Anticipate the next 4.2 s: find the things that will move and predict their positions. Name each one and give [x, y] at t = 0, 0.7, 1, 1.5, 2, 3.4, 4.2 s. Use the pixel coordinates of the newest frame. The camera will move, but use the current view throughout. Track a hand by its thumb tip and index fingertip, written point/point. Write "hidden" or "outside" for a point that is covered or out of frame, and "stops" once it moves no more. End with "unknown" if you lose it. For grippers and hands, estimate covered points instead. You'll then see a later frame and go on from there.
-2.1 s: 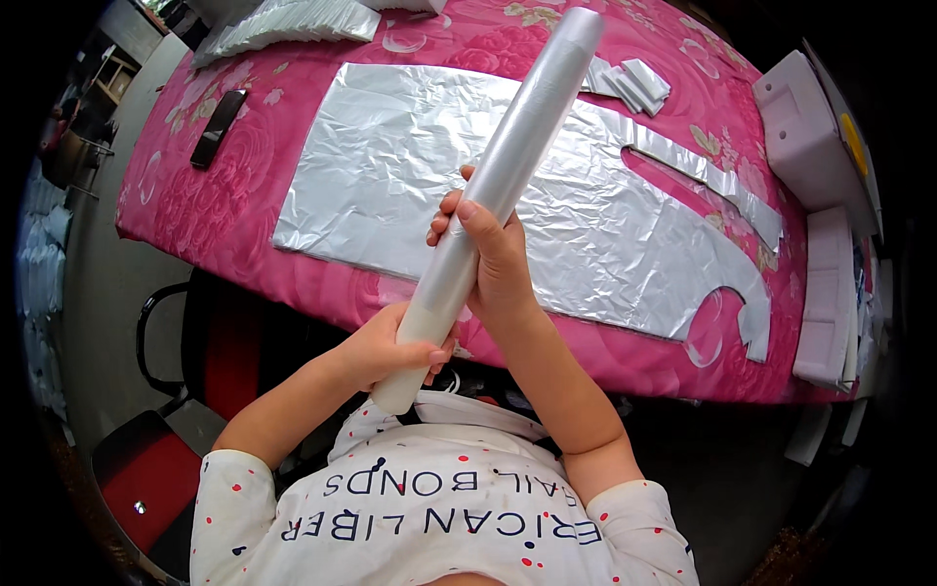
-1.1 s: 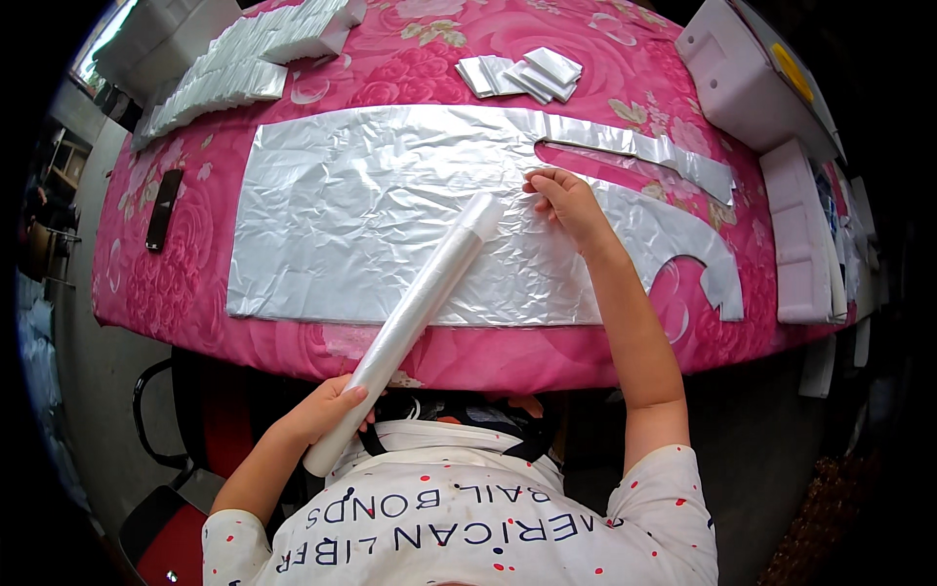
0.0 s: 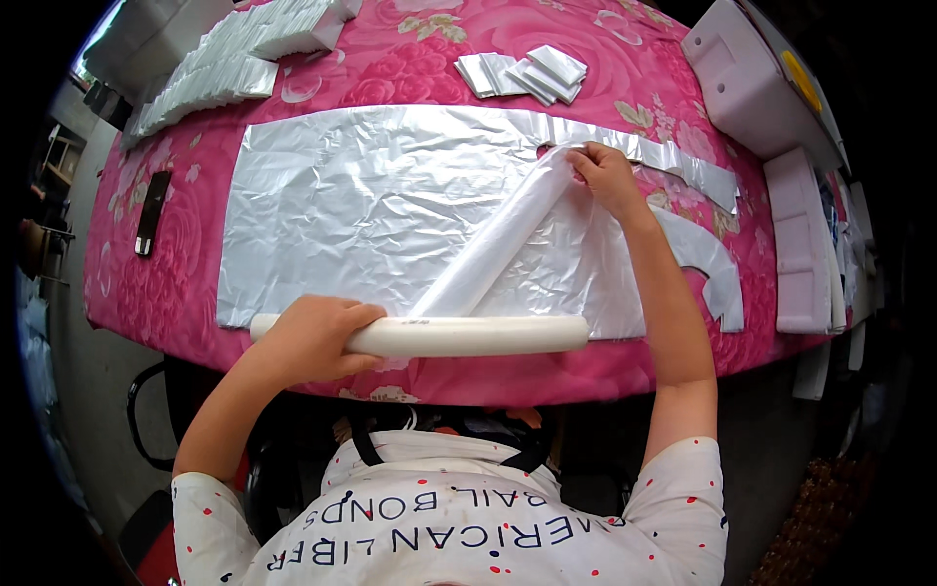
white plastic tube: [420, 335] [446, 267] [485, 255] [497, 295] [470, 153] stops
thin white plastic apron: [495, 246] [467, 226] [463, 225] [466, 255] [463, 270] [464, 234] [470, 222]
left hand: [375, 366]/[381, 322] [467, 398]/[466, 318] [480, 398]/[474, 322] [483, 407]/[480, 336] [457, 409]/[476, 359] [463, 291]/[440, 233] [484, 316]/[470, 247]
right hand: [568, 153]/[567, 161] [501, 184]/[506, 158] [524, 286]/[519, 241] [551, 312]/[533, 275] [503, 171]/[485, 137] [482, 257]/[488, 273] [472, 291]/[467, 245]

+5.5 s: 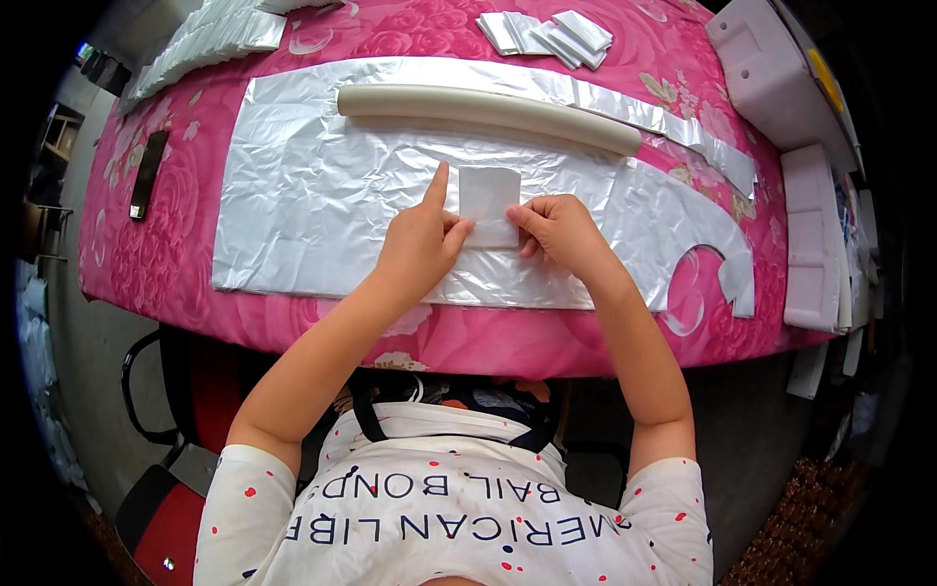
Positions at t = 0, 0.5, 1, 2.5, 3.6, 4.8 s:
white plastic tube: [492, 110] [492, 110] [492, 110] [492, 110] [488, 188] [532, 230]
thin white plastic apron: [489, 207] [488, 209] [498, 209] [463, 201] [593, 43] [593, 43]
left hand: [467, 227]/[441, 168] [485, 228]/[461, 158] [518, 263]/[489, 175] [369, 360]/[366, 332] [454, 292]/[450, 219] [532, 304]/[554, 231]
right hand: [510, 213]/[513, 231] [507, 210]/[516, 235] [500, 222]/[514, 234] [482, 202]/[481, 189] [532, 258]/[538, 235] [618, 227]/[637, 195]

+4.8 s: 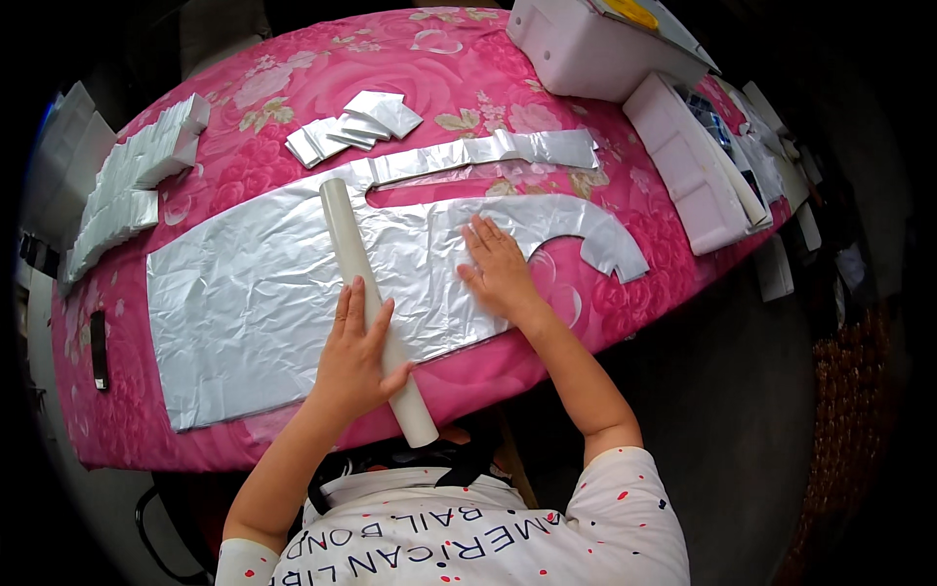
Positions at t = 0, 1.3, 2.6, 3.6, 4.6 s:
thin white plastic apron: [403, 278] [346, 309] [429, 261] [316, 252] [385, 263]
left hand: [402, 366]/[390, 300] [267, 342]/[273, 344] [370, 323]/[357, 277] [378, 325]/[363, 279] [258, 227]/[301, 229]
right hand: [466, 265]/[473, 227] [383, 395]/[386, 350] [370, 286]/[400, 302] [201, 304]/[203, 291] [363, 353]/[341, 300]

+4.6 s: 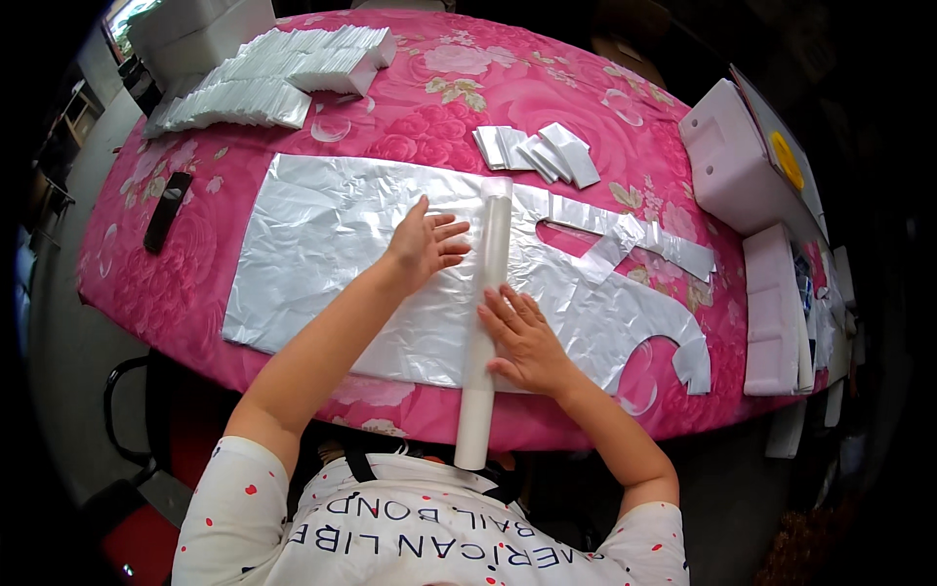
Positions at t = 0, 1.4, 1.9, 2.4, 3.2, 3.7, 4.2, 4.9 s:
white plastic tube: [485, 322] [339, 285] [408, 347] [390, 389] [377, 411] [455, 328] [465, 341] [477, 325]
thin white plastic apron: [489, 278] [348, 227] [440, 300] [425, 354] [517, 299] [470, 295] [466, 305] [456, 325]
left hand: [418, 196]/[451, 217] [306, 402]/[344, 378] [374, 379]/[393, 402] [363, 438]/[372, 438] [312, 439]/[320, 406] [445, 421]/[460, 363] [467, 451]/[470, 381] [442, 442]/[470, 398]
right hand: [476, 363]/[475, 305] [310, 246]/[337, 230] [414, 304]/[431, 281] [486, 272]/[484, 275] [589, 233]/[589, 236] [515, 225]/[516, 227] [490, 361]/[498, 325] [510, 345]/[498, 310]

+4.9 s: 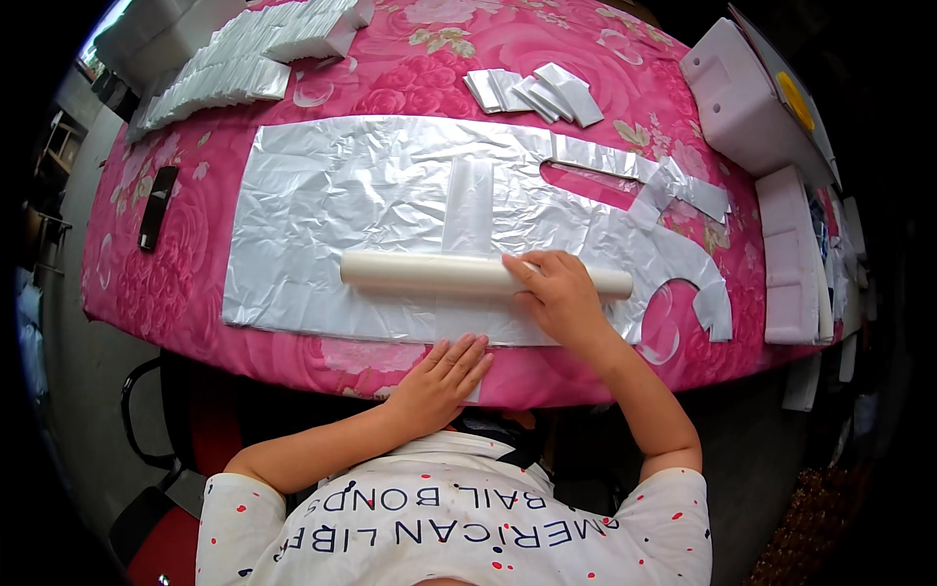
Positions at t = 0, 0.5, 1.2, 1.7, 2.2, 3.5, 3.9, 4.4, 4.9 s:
white plastic tube: [488, 275] [483, 173] stops
thin white plastic apron: [466, 278] [461, 283] [466, 290] [469, 237] [469, 229] [466, 246] [476, 256] [475, 246] [526, 164]
left hand: [461, 403]/[486, 355] [436, 403]/[459, 375] [444, 333]/[454, 287] [474, 328]/[467, 264] [457, 296]/[465, 249] [476, 283]/[475, 233] [501, 306]/[467, 228] [428, 344]/[428, 302] [360, 409]/[362, 403]
right hand: [525, 296]/[509, 258] [507, 248]/[477, 218] [487, 307]/[481, 294] [480, 272]/[488, 276] [488, 276]/[475, 238] [484, 258]/[494, 274] [483, 276]/[501, 270] [445, 259]/[450, 216] [347, 404]/[326, 363]

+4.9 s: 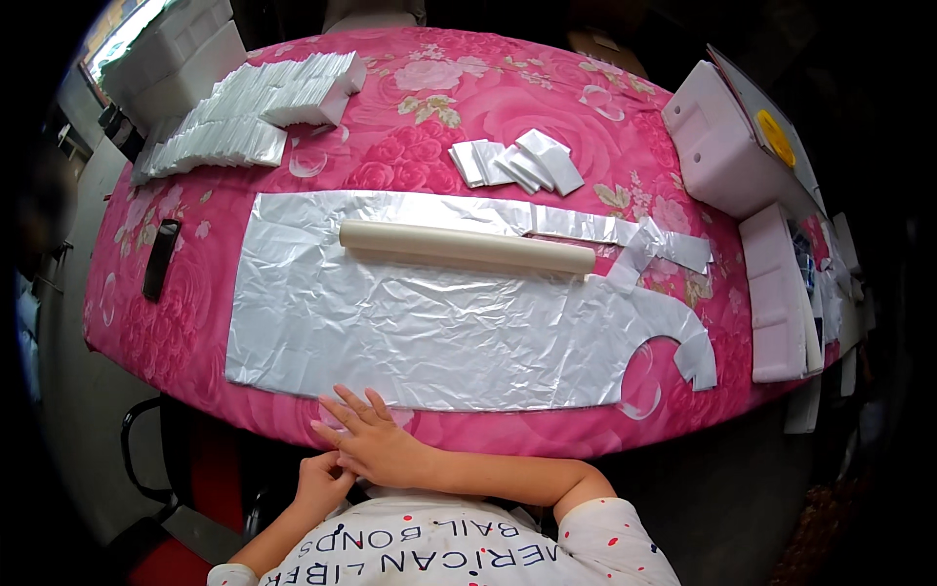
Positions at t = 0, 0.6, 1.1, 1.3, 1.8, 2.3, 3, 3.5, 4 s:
thin white plastic apron: [508, 236] [549, 165] hidden hidden hidden hidden hidden hidden hidden
small bunch of folded aprons: [514, 163] [514, 163] [507, 166] [508, 157] [468, 315] [451, 346] [438, 332] [447, 347] [284, 141]
left hand: [355, 464]/[356, 458] [437, 207]/[420, 186] [523, 165]/[494, 164] [521, 153]/[508, 162] [467, 343]/[447, 282] [463, 374]/[435, 303] [437, 365]/[404, 269] [430, 367]/[429, 336] [284, 162]/[279, 161]
right hand: [342, 460]/[322, 423] [559, 170]/[563, 165] [515, 161]/[527, 138] [511, 157]/[522, 137] [462, 340]/[490, 248] [443, 371]/[468, 289] [454, 361]/[461, 282] [468, 354]/[452, 307] [312, 171]/[324, 131]

